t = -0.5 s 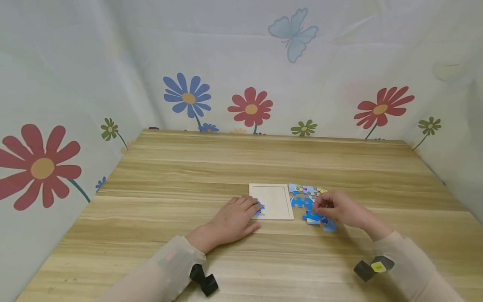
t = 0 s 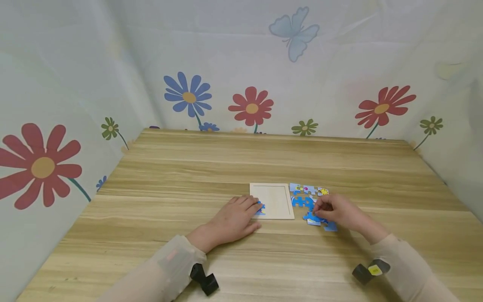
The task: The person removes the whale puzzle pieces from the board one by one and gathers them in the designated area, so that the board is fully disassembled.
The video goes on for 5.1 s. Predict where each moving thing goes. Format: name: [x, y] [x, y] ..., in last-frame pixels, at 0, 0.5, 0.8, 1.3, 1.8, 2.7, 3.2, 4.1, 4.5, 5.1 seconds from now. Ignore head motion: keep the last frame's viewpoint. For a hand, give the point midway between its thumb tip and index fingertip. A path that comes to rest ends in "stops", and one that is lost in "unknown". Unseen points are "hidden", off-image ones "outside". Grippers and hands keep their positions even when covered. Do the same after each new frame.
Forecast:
right hand: [308, 212] [307, 212] [307, 213] [308, 213] [305, 209] [291, 198] [277, 198] [256, 204] [255, 203] [257, 199]

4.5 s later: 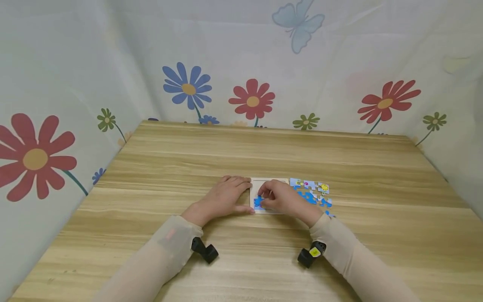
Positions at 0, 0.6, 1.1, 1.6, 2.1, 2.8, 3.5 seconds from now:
blue whale puzzle corner piece: [259, 203] [259, 201] [264, 198] [277, 196] [290, 197] [301, 205] [298, 210]
right hand: [256, 199] [257, 195] [262, 191] [275, 189] [287, 190] [297, 197] [293, 202]

